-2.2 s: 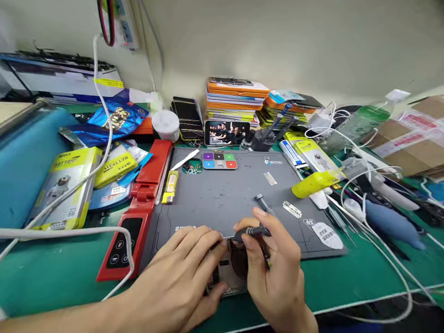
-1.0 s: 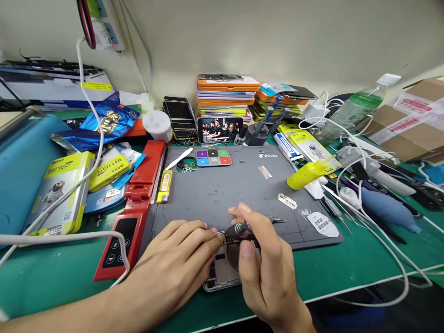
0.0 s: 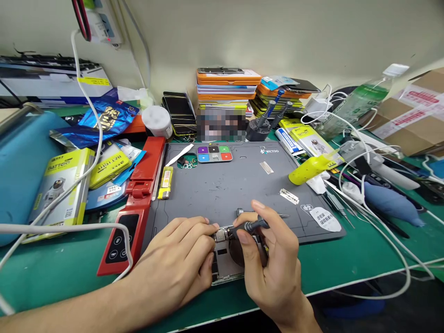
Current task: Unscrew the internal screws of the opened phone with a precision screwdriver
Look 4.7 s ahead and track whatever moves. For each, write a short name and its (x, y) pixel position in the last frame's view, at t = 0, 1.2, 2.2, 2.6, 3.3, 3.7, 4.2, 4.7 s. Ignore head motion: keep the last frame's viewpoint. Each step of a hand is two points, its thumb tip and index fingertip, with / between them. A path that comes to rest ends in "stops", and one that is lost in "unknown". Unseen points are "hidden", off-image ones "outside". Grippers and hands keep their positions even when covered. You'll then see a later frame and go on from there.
dark gray precision screwdriver: (248, 228) (245, 231) (268, 256) (256, 221) (240, 195) (238, 204) (233, 208) (228, 209)
opened phone with exposed internals: (236, 253) (237, 254) (238, 249) (237, 249) (233, 242) (237, 239) stops
left hand: (207, 243)/(214, 247) (213, 245)/(214, 249) (221, 262)/(222, 262) (218, 306)/(229, 291) (215, 289)/(230, 275) (219, 283)/(232, 275) (216, 276)/(229, 274) (219, 277)/(229, 271)
right hand: (243, 232)/(259, 203) (241, 239)/(251, 207) (257, 254)/(290, 236) (243, 224)/(271, 197) (231, 204)/(244, 169) (232, 209)/(242, 176) (229, 216)/(239, 185) (222, 216)/(226, 186)

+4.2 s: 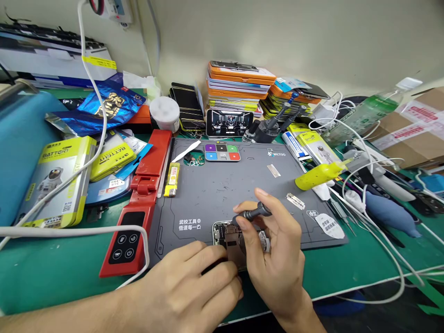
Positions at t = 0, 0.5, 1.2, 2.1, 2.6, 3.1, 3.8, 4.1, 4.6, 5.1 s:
dark gray precision screwdriver: (251, 214) (246, 214) (245, 213) (273, 255) (264, 232) (251, 224) (243, 228) (245, 229) (296, 240) (283, 243)
left hand: (231, 284)/(241, 281) (232, 284)/(241, 277) (226, 265)/(226, 279) (229, 266)/(240, 266) (240, 287)/(243, 283) (241, 283)/(241, 280) (238, 278)/(239, 280) (236, 281)/(237, 282) (231, 253)/(236, 261) (228, 255)/(234, 265)
right hand: (242, 220)/(263, 191) (235, 220)/(250, 191) (236, 220)/(255, 188) (262, 262)/(284, 225) (250, 235)/(280, 208) (241, 230)/(265, 202) (249, 242)/(247, 207) (243, 243)/(251, 213) (290, 240)/(325, 208) (279, 245)/(306, 211)

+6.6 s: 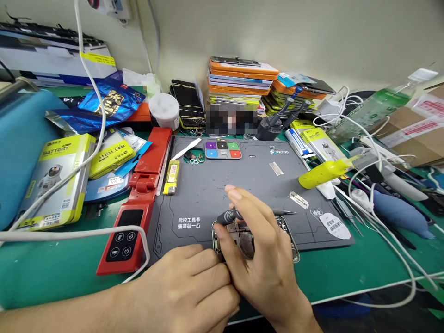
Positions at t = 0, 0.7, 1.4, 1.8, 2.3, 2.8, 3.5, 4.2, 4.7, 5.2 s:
dark gray precision screwdriver: (228, 216) (306, 248) (254, 219) (237, 214) (229, 219) (232, 218) (293, 223) (259, 221) (242, 219) (251, 219)
left hand: (231, 292)/(231, 302) (229, 261)/(238, 269) (237, 281)/(238, 287) (239, 293)/(234, 299) (238, 292)/(236, 297) (234, 291)/(233, 299) (226, 233)/(223, 253) (235, 279)/(236, 287) (232, 285)/(233, 288) (231, 281)/(230, 288)
right hand: (226, 227)/(232, 192) (305, 248)/(334, 213) (242, 223)/(268, 192) (232, 224)/(250, 191) (226, 225)/(233, 196) (242, 231)/(237, 194) (302, 225)/(330, 190) (252, 231)/(286, 199) (235, 230)/(255, 195) (243, 229)/(267, 195)

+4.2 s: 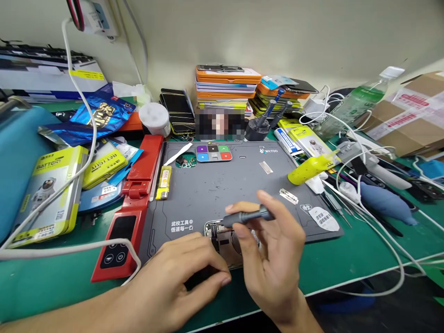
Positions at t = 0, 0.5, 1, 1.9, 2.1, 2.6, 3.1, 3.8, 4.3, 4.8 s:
dark gray precision screwdriver: (243, 217) (228, 217) (237, 216) (269, 228) (269, 231) (241, 234) (229, 226) (220, 232) (256, 228) (268, 232)
left hand: (226, 276)/(227, 283) (224, 282)/(225, 284) (223, 278)/(222, 285) (225, 244)/(224, 256) (225, 244)/(224, 257) (196, 206)/(196, 232) (194, 209)/(194, 241) (208, 214)/(205, 240) (215, 221)/(211, 238) (224, 242)/(222, 263)
right hand: (239, 227)/(263, 195) (224, 229)/(236, 192) (231, 227)/(247, 192) (270, 231)/(293, 197) (269, 233)/(292, 197) (230, 241)/(252, 208) (226, 236)/(237, 204) (226, 247)/(221, 214) (246, 235)/(270, 201) (266, 238)/(300, 204)

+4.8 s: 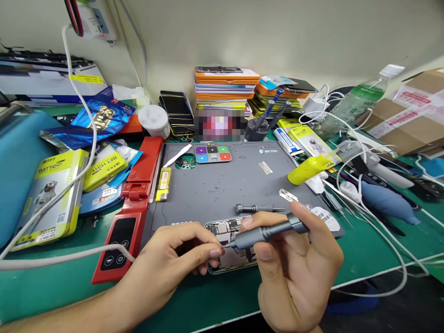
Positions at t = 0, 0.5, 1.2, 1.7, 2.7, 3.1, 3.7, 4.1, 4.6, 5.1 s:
dark gray precision screwdriver: (265, 233) (283, 229) (279, 238) (276, 235) (281, 242) (283, 239) (271, 231) (269, 231) (283, 225) (252, 210)
left hand: (223, 243)/(220, 264) (223, 243)/(217, 263) (225, 252)/(224, 266) (227, 253)/(225, 270) (222, 250)/(223, 260) (220, 248)/(224, 258) (220, 253)/(223, 265) (221, 254)/(224, 264) (229, 280)/(235, 290) (233, 294)/(238, 301)
right hand: (263, 239)/(296, 205) (284, 236)/(325, 201) (277, 243)/(312, 205) (276, 241)/(310, 201) (278, 246)/(324, 213) (279, 245)/(326, 214) (272, 236)/(299, 197) (275, 234)/(300, 195) (286, 227)/(318, 188) (245, 219)/(258, 187)

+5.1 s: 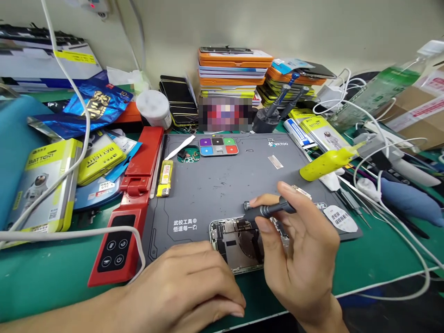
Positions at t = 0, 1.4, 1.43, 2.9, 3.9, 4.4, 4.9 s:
dark gray precision screwdriver: (268, 211) (250, 212) (250, 213) (254, 212) (274, 215) (263, 213) (272, 214)
left hand: (245, 306)/(250, 314) (242, 298)/(242, 304) (243, 298)/(242, 303) (234, 295)/(237, 289) stops
right hand: (257, 220)/(279, 186) (254, 221)/(264, 188) (256, 221)/(265, 189) (272, 224)/(264, 191) (259, 224)/(289, 190) (255, 223)/(278, 189) (260, 223)/(288, 189)

